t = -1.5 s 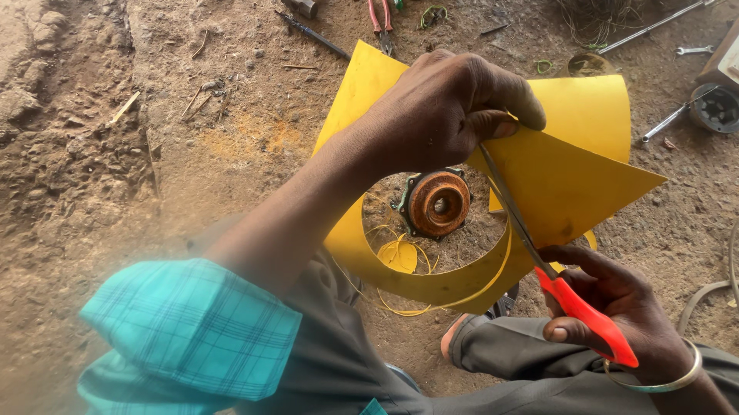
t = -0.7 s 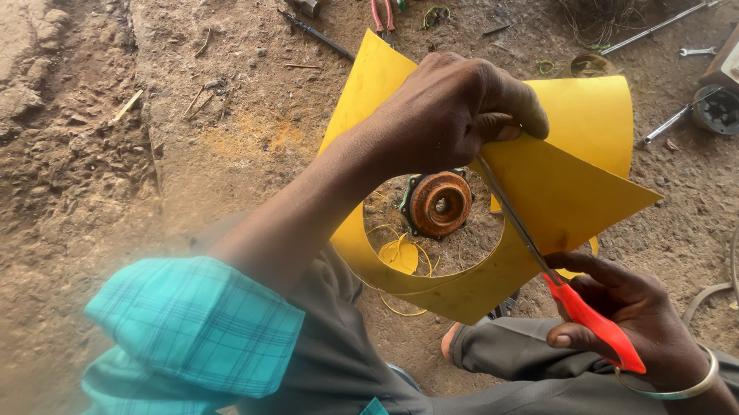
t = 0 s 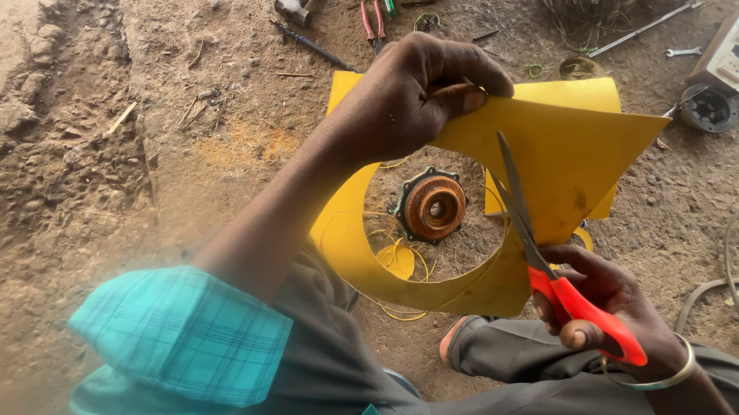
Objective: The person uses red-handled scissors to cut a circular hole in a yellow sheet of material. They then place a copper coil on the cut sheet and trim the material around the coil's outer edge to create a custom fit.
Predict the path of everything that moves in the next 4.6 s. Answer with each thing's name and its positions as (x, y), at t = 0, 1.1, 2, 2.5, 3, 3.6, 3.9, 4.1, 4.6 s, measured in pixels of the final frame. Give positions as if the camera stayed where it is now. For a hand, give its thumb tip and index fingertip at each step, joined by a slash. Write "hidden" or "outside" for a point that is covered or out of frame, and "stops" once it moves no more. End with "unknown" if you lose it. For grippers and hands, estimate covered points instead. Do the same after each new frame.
red-handled scissors: (545, 272) (549, 274) (545, 283) (543, 285) (541, 281) (539, 289) (536, 286) (532, 281) (536, 279)
yellow sheet with a round hole: (485, 156) (487, 160) (480, 181) (489, 197) (374, 128) (383, 137) (384, 139) (375, 139) (378, 133)
left hand: (479, 97)/(506, 87) (497, 115)/(520, 106) (496, 128)/(520, 121) (499, 150)/(520, 145) (512, 172)/(534, 168) (511, 190)/(535, 201) (508, 188)/(536, 209) (515, 197)/(538, 211) (521, 208)/(542, 220)
right hand: (569, 337)/(536, 253) (570, 344)/(534, 251) (560, 343)/(536, 249) (545, 348)/(530, 259) (541, 341)/(530, 259) (536, 340)/(526, 266) (535, 334)/(529, 262) (533, 328)/(527, 257) (539, 324)/(530, 260)

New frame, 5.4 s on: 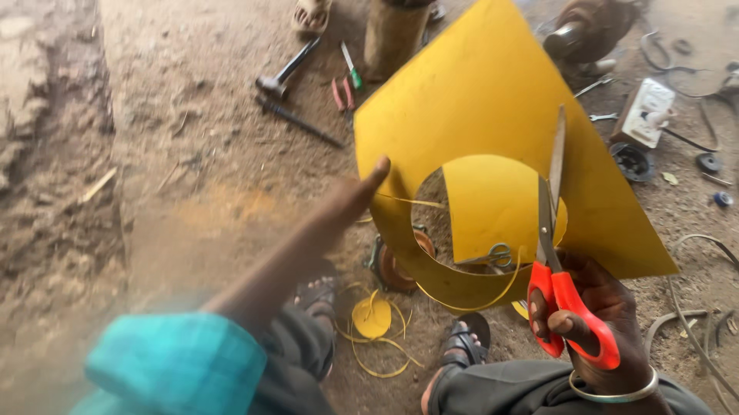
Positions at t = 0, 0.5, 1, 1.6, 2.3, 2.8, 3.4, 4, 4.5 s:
red-handled scissors: (551, 263) (555, 278) (539, 285) (524, 291) (513, 294) (503, 295) (496, 310) (683, 310) (580, 321)
yellow sheet with a round hole: (497, 138) (487, 127) (476, 125) (462, 125) (462, 137) (457, 147) (468, 156) (409, 91) (434, 138)
thin yellow offcut strip: (410, 202) (398, 206) (383, 194) (360, 186) (352, 193) (352, 205) (345, 190) (355, 181) (361, 175)
left hand: (385, 159)/(370, 174) (375, 136)/(376, 98) (370, 122)/(370, 88) (355, 110)/(359, 62) (368, 118)/(375, 79) (380, 132)/(389, 78) (384, 134)/(393, 99) (358, 85)/(361, 73) (376, 120)/(375, 108)
right hand: (554, 319)/(545, 257) (576, 351)/(543, 261) (565, 356)/(535, 275) (543, 356)/(522, 280) (539, 362)/(516, 280) (539, 358)/(506, 281) (522, 373)/(503, 292) (539, 377)/(531, 320) (508, 375)/(517, 357)

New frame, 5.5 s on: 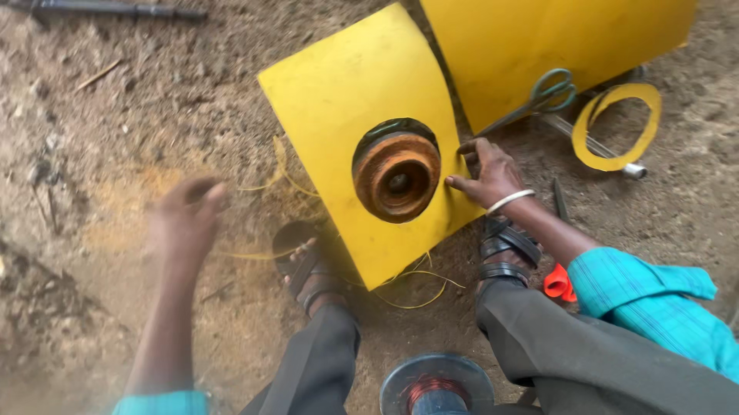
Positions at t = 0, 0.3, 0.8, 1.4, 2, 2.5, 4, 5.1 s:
yellow sheet with a round hole: (369, 121) (371, 117) (376, 100) (373, 98) (384, 126) (379, 127) (379, 123) (353, 145)
round copper-coloured metal part: (397, 173) (397, 173) (397, 173) (397, 173) (397, 173) (397, 173) (398, 183) (386, 198)
thin yellow offcut strip: (248, 256) (215, 220) stops
left hand: (236, 189)/(227, 177) (319, 198)/(300, 175) (330, 174)/(323, 157) (343, 183)/(329, 156) (336, 201)/(326, 182) (340, 188)/(323, 184) (356, 166)/(332, 153) (327, 212)/(299, 187)
right hand: (448, 181)/(466, 149) (452, 166)/(467, 132) (462, 162)/(467, 142) (471, 137)/(472, 126) (460, 179)/(467, 169) (445, 170)/(462, 168) (411, 136)/(462, 91) (453, 195)/(468, 135)

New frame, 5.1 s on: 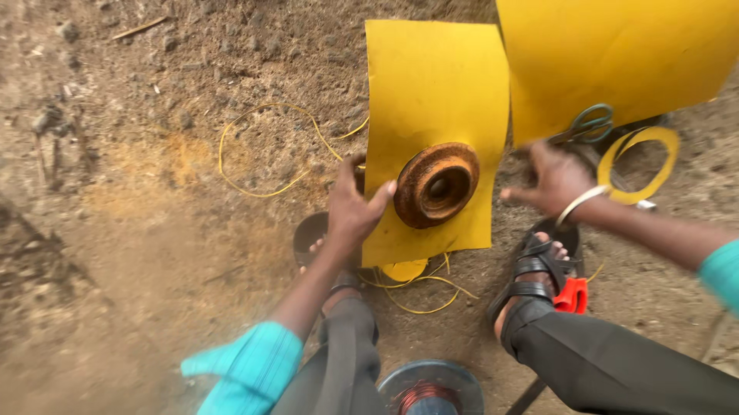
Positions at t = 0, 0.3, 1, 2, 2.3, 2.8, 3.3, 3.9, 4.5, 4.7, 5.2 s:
yellow sheet with a round hole: (434, 129) (447, 126) (444, 131) (442, 140) (439, 139) (434, 133) (440, 136) (441, 142) (428, 143) (433, 139) (442, 125)
round copper-coloured metal part: (436, 186) (439, 189) (439, 189) (439, 200) (435, 196) (426, 195) (426, 199) (431, 208) (418, 200) (425, 193) (431, 183)
green-handled scissors: (576, 130) (576, 130) (576, 130) (576, 130) (576, 130) (576, 130) (576, 130) (576, 130) (651, 154) (612, 161) (551, 126)
left hand: (394, 184)/(366, 155) (394, 212)/(370, 173) (390, 218)/(359, 165) (395, 187)/(378, 150) (399, 176)/(384, 143) (414, 154)/(390, 130) (413, 156)/(401, 126) (406, 177)/(385, 155) (403, 197)/(381, 165) (405, 195)/(384, 164) (412, 192)/(388, 166)
right hand: (497, 197)/(521, 148) (466, 220)/(484, 206) (451, 232)/(460, 215) (497, 162)/(492, 165) (483, 149)/(484, 158) (456, 154)/(461, 146) (450, 152)/(457, 150) (475, 156)/(475, 148) (558, 171)/(554, 162) (513, 157)/(507, 149) (483, 144)/(483, 141)

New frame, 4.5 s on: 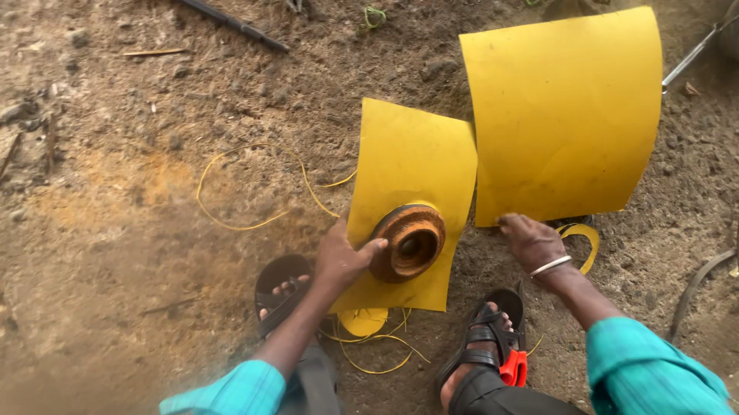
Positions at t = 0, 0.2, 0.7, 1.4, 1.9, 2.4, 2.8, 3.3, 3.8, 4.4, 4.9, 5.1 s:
yellow sheet with a round hole: (408, 194) (411, 191) (418, 180) (417, 175) (419, 186) (416, 181) (418, 179) (411, 177) (417, 179) (414, 179) (418, 180) (420, 180)
round copper-coloured metal part: (406, 243) (409, 240) (413, 232) (414, 226) (414, 238) (414, 232) (416, 229) (413, 232) (416, 230) stops
green-handled scissors: (566, 221) (545, 221) (499, 187) (504, 182) (510, 190) (512, 202) (492, 204) (487, 167) (516, 190) (492, 162) (479, 224) (466, 259)
left hand: (383, 239)/(363, 208) (384, 237)/(365, 208) (388, 236)/(366, 210) (390, 234)/(370, 213) (392, 238)/(360, 204) (389, 234)/(365, 200) (387, 234)/(365, 203) (388, 232)/(367, 201) (390, 232)/(365, 201) (390, 233)/(365, 204) (387, 228)/(369, 205) (377, 224)/(372, 206)
right hand: (502, 228)/(499, 221) (471, 213)/(466, 206) (447, 200)/(446, 197) (444, 203)/(448, 196) (463, 194)/(452, 192) (469, 205)/(464, 201) (466, 222)/(469, 212) (427, 193)/(435, 191) (467, 202)/(460, 198) (436, 191)/(442, 189) (461, 224)/(466, 225) (454, 244)/(458, 246)

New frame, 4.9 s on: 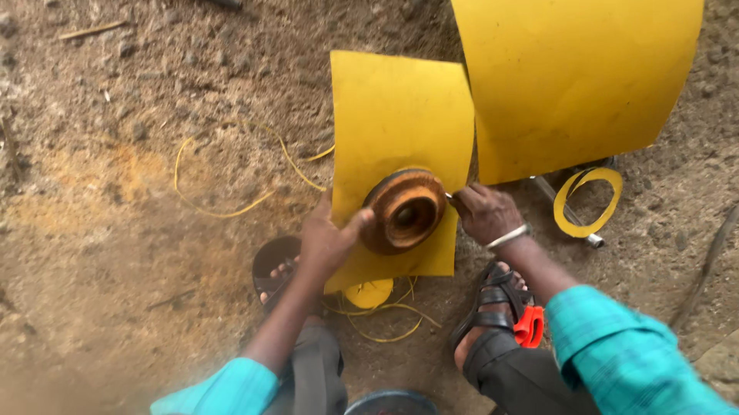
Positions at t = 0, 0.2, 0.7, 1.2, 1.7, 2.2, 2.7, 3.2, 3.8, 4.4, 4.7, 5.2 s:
yellow sheet with a round hole: (398, 156) (402, 155) (404, 163) (401, 168) (388, 172) (399, 163) (388, 158) (383, 169) (374, 179) (376, 191) (387, 181) (383, 170)
round copper-coloured metal part: (403, 211) (402, 207) (406, 216) (406, 220) (384, 236) (406, 199) (387, 246) (382, 256) (382, 244) (380, 242) (386, 236) (387, 223)
green-handled scissors: (468, 202) (459, 234) (378, 292) (371, 239) (384, 230) (356, 192) (373, 175) (377, 182) (403, 151) (482, 199) (465, 227) (497, 227)
left hand: (368, 213)/(348, 187) (357, 209)/(351, 188) (359, 220)/(354, 202) (350, 195)/(364, 207) (354, 241)/(360, 209) (362, 243)/(371, 225) (364, 246)/(371, 226) (357, 248)/(366, 231) (350, 242)/(343, 227) (343, 228)/(336, 210) (363, 230)/(345, 214) (353, 213)/(336, 206)
right hand: (452, 198)/(458, 198) (448, 218)/(452, 220) (397, 246)/(396, 251) (386, 221)/(382, 219) (360, 230)/(357, 223) (352, 250)/(359, 237) (369, 239)/(364, 229) (368, 235)/(370, 231) (378, 196)/(381, 198) (452, 195)/(456, 196) (456, 227)/(458, 222) (492, 255)/(511, 234)

